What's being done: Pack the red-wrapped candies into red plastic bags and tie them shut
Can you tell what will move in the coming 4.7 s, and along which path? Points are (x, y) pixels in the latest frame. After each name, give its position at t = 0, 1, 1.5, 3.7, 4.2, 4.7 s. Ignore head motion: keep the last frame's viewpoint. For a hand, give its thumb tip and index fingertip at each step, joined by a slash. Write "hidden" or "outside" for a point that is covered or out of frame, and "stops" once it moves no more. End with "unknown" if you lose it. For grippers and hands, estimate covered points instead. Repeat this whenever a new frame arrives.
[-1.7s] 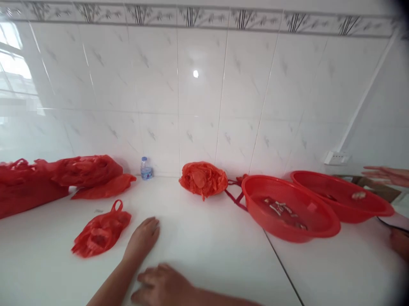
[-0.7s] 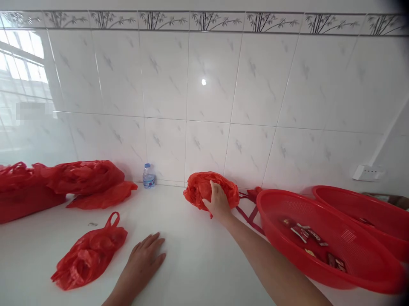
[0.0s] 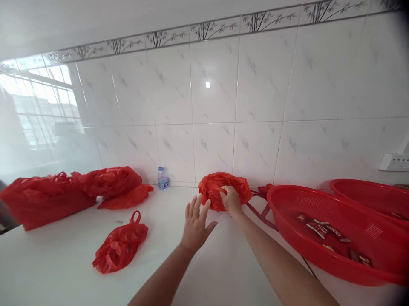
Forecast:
crumpled red plastic bag: (220, 197) (229, 212) (259, 235) (223, 232) (270, 229) (326, 275)
bundle of red plastic bags: (223, 190) (221, 192) (221, 193) (212, 192) stops
left hand: (209, 220)/(205, 202) (207, 200)/(205, 181) (207, 201)/(206, 178) (218, 240)/(219, 230) (221, 246)/(225, 249) (222, 247)/(225, 253)
right hand: (222, 192)/(219, 191) (245, 230)/(237, 222) (303, 232)/(291, 239) (240, 237)/(230, 234) (292, 233)/(282, 228) (367, 291)/(357, 279)

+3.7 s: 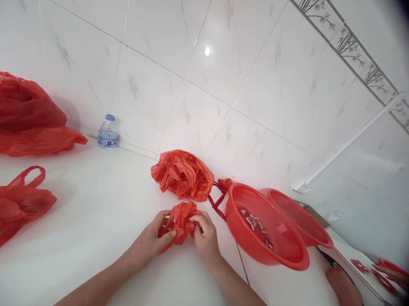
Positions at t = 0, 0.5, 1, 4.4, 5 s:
crumpled red plastic bag: (182, 221) (226, 221) (257, 264) (231, 190) (234, 190)
left hand: (175, 231)/(178, 218) (174, 235)/(177, 239) (176, 237)/(177, 243) (154, 211)/(161, 200) (155, 215)/(161, 213)
right hand: (198, 227)/(188, 223) (245, 229)/(237, 222) (283, 279)/(277, 268) (235, 197)/(237, 198) (213, 190)/(217, 179)

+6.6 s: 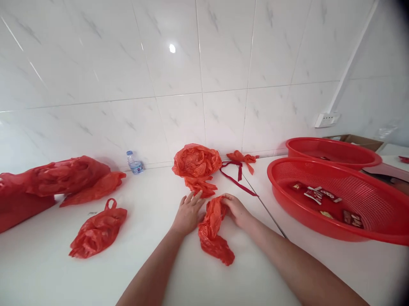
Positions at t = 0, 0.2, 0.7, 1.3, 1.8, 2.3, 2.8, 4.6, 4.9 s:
red plastic bag with handles: (212, 229) (214, 228) (212, 208) (208, 201) (208, 199) (220, 203) (204, 199) hidden (200, 212)
left hand: (201, 210)/(204, 198) (195, 202)/(195, 193) (205, 210)/(203, 195) (197, 203)/(194, 204) (193, 212)/(194, 213) (208, 213)/(209, 206) (188, 202)/(185, 202) unknown
right hand: (220, 200)/(220, 201) (223, 198)/(223, 199) (226, 195)/(220, 191) (228, 196)/(228, 196) (233, 187)/(233, 197) (219, 208)/(217, 205) (230, 197)/(231, 194) unknown

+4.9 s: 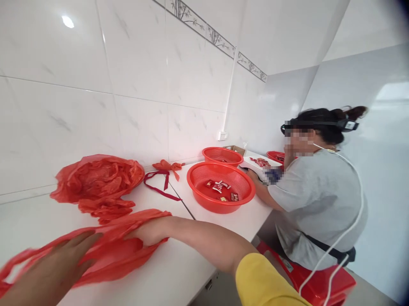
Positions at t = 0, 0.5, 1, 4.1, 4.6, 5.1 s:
red plastic bag with handles: (105, 248) (125, 245) (134, 235) (113, 236) (120, 224) (124, 223)
handful of red-wrapped candies: (219, 186) (219, 186) (219, 186) (127, 225) (104, 240) (104, 240)
right hand: (139, 250)/(131, 253) (134, 241)/(130, 233) (203, 198)/(204, 188) (139, 228)/(129, 224) (191, 183)/(197, 184) unknown

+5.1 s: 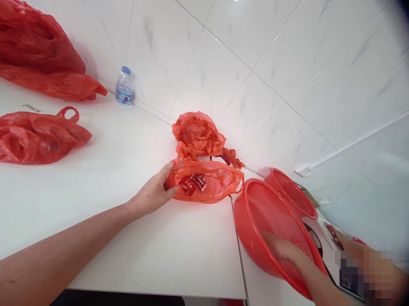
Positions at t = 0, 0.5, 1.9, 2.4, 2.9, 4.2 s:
left hand: (177, 187)/(180, 162) (177, 187)/(179, 162) (174, 186)/(181, 167) (175, 188)/(180, 165) (176, 187)/(180, 164) (243, 145)/(257, 141)

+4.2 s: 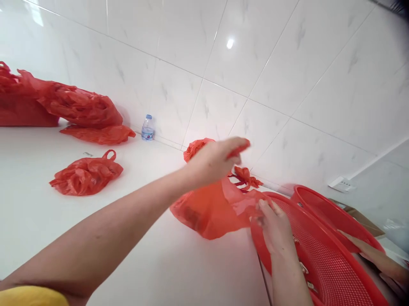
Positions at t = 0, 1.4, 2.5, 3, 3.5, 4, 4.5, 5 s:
red plastic bag with handles: (211, 207) (211, 206) (214, 220) (209, 223) (211, 229) (211, 228) (207, 232) (207, 233)
left hand: (238, 167)/(251, 161) (202, 181)/(204, 187) (211, 195)/(210, 198) (207, 193)/(206, 194) (214, 210)/(216, 200) (205, 195)/(205, 199) (208, 202)/(204, 207) (208, 203)/(204, 207)
right hand: (260, 200)/(260, 207) (236, 191)/(225, 193) (235, 190)/(225, 202) (219, 203)/(211, 192) (216, 197)/(213, 204) (220, 206)/(216, 198) (216, 209)/(212, 208) (218, 208)/(216, 205)

